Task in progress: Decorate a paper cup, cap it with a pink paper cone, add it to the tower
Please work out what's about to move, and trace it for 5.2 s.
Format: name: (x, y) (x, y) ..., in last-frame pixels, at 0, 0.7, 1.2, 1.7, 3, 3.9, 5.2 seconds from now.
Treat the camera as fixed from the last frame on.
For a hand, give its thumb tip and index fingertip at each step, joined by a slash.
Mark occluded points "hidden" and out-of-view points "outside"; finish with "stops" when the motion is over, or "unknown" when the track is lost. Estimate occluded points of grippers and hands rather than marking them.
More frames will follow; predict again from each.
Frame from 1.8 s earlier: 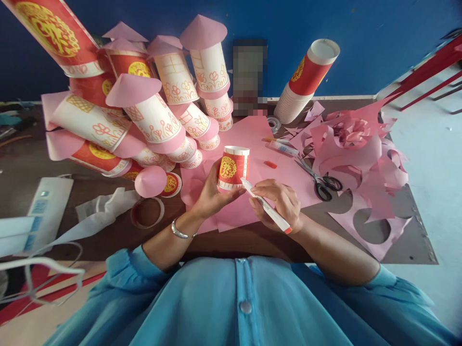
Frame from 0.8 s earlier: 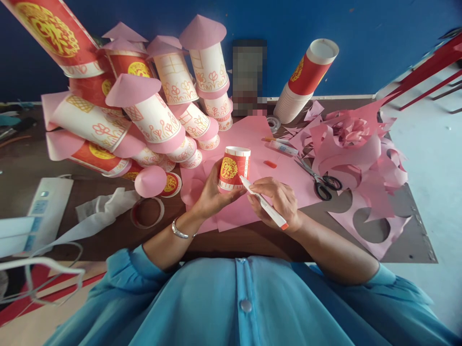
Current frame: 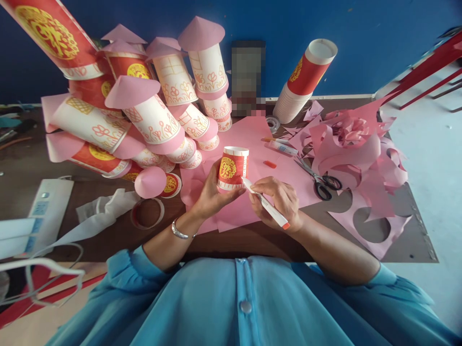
white marker with orange end: (267, 205) (263, 206) (263, 206) (261, 206) (265, 204) (269, 180) (260, 179)
left hand: (248, 187)/(232, 164) (249, 189)/(231, 163) (249, 188)/(231, 164) (249, 188)/(231, 164) (246, 187)/(232, 163) (247, 186)/(228, 161) (247, 192)/(227, 156)
right hand: (251, 192)/(250, 192) (249, 197)/(247, 195) (248, 196)/(246, 193) (248, 195)/(246, 194) (251, 192)/(248, 192) (253, 181)/(252, 168) (246, 178)/(247, 165)

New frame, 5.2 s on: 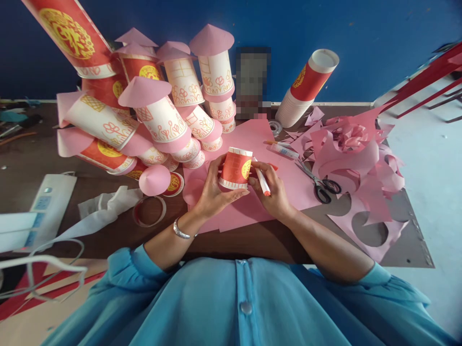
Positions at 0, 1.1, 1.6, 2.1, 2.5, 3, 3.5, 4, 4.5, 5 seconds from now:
red paper cup with gold emblem: (236, 169) (240, 171) (233, 165) (231, 165) (228, 159) (231, 157) (235, 175) stops
white marker with orange end: (262, 180) (268, 176) (268, 169) (267, 171) (291, 166) (284, 167) (279, 169) (250, 205) (255, 108) (260, 122)
small orange marker cap: (274, 167) hidden hidden hidden hidden hidden hidden hidden (226, 183) (225, 183)
left hand: (250, 192)/(230, 156) (252, 194)/(238, 162) (231, 186)/(233, 160) (227, 190)/(235, 161) (230, 186)/(232, 156) (240, 179)/(233, 146) (247, 187)/(232, 150) (237, 201)/(235, 178) (233, 183)/(232, 178) (231, 186)/(232, 179)
right hand: (248, 179)/(250, 166) (254, 177)/(255, 167) (254, 172)/(255, 159) (257, 170)/(253, 160) (281, 166)/(274, 151) (274, 170)/(272, 155) (277, 171)/(268, 162) (241, 197)/(224, 192) (257, 107)/(245, 95) (256, 121)/(249, 108)

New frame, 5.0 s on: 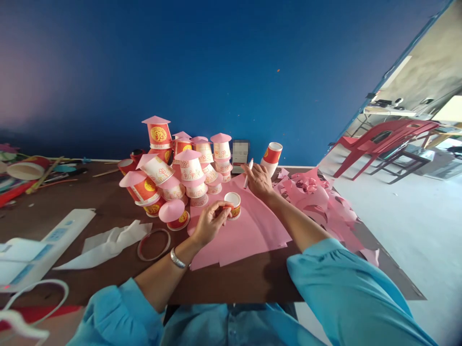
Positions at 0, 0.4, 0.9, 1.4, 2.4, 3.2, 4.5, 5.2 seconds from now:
red paper cup with gold emblem: (232, 205) (232, 205) (232, 205) (232, 205) (233, 204) (235, 209) (241, 219) (241, 214)
white marker with orange end: (248, 174) (276, 218) (263, 217) (263, 216) (269, 208) hidden (274, 204) (274, 204)
small orange marker cap: (227, 207) (233, 211) (237, 216) (232, 210) (256, 202) hidden (260, 196) (260, 196)
left hand: (232, 209)/(232, 208) (230, 208)/(234, 211) (236, 213)/(239, 216) (232, 209)/(234, 208) (238, 217)/(227, 192) (238, 220)/(230, 197) (240, 229)/(241, 208) (232, 216)/(226, 194)
right hand: (246, 173)/(241, 167) (262, 207)/(259, 207) (247, 218)/(248, 219) (251, 221)/(250, 207) (275, 208)/(272, 205) (263, 198)/(260, 196) (266, 197)/(263, 192) (272, 190)/(271, 187)

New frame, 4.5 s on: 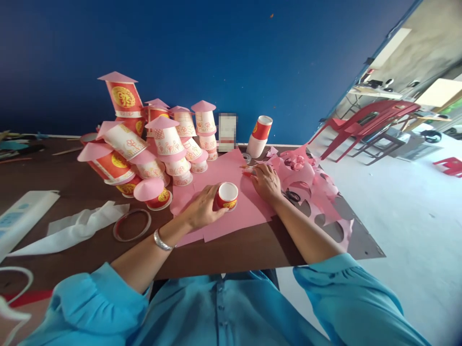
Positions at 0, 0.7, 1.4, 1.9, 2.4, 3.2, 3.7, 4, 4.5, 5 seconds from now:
clear glue tube with blue label: (250, 169) (260, 167) (250, 187) (259, 168) (253, 173) (235, 189) (227, 189) (218, 191) stops
left hand: (226, 207)/(226, 186) (216, 193)/(209, 169) (228, 204)/(228, 197) (211, 183)/(211, 181) (204, 189)/(211, 183) (226, 204)/(225, 198) stops
right hand: (253, 175)/(251, 170) (260, 168)/(259, 165) (237, 204)/(232, 196) (249, 188)/(247, 182) (244, 193)/(246, 187) (243, 204)/(236, 206) (243, 201)/(241, 208) (236, 209)/(237, 203) (238, 204)/(237, 206) (235, 201)/(230, 201)

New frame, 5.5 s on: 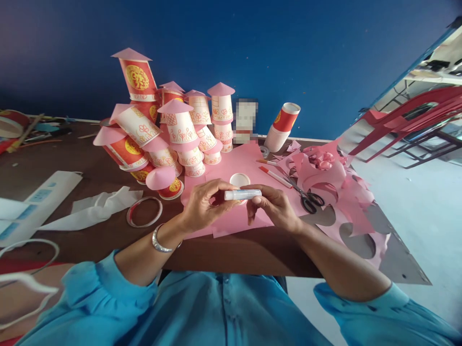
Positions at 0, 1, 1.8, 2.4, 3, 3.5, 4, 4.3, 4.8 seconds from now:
red paper cup with gold emblem: (240, 184) (239, 188) (239, 200) (241, 202) (240, 200) (239, 199) (239, 199) (237, 194) (233, 191)
clear glue tube with blue label: (243, 194) (279, 172) (270, 185) (267, 183) (268, 182) (267, 182) (267, 182) (259, 165) (257, 168)
left hand: (239, 200)/(236, 193) (243, 199)/(232, 165) (244, 211)/(242, 186) (247, 215)/(244, 190) (248, 213)/(243, 190) (247, 212)/(243, 189) (246, 211)/(242, 189) (244, 206)/(237, 183) (237, 200)/(236, 179)
right hand: (254, 198)/(239, 193) (283, 166)/(278, 169) (263, 188)/(264, 183) (256, 184)/(262, 185) (256, 183)/(263, 184) (257, 183)/(261, 184) (257, 184)/(261, 183) (253, 168)/(256, 167) (250, 170)/(253, 169)

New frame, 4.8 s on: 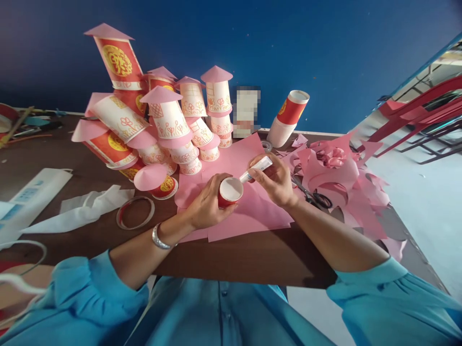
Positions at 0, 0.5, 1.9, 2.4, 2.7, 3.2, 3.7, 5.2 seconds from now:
left hand: (235, 201)/(233, 178) (236, 201)/(233, 180) (236, 198)/(229, 175) (234, 197)/(228, 172) (229, 195)/(227, 169) (233, 199)/(227, 176) stops

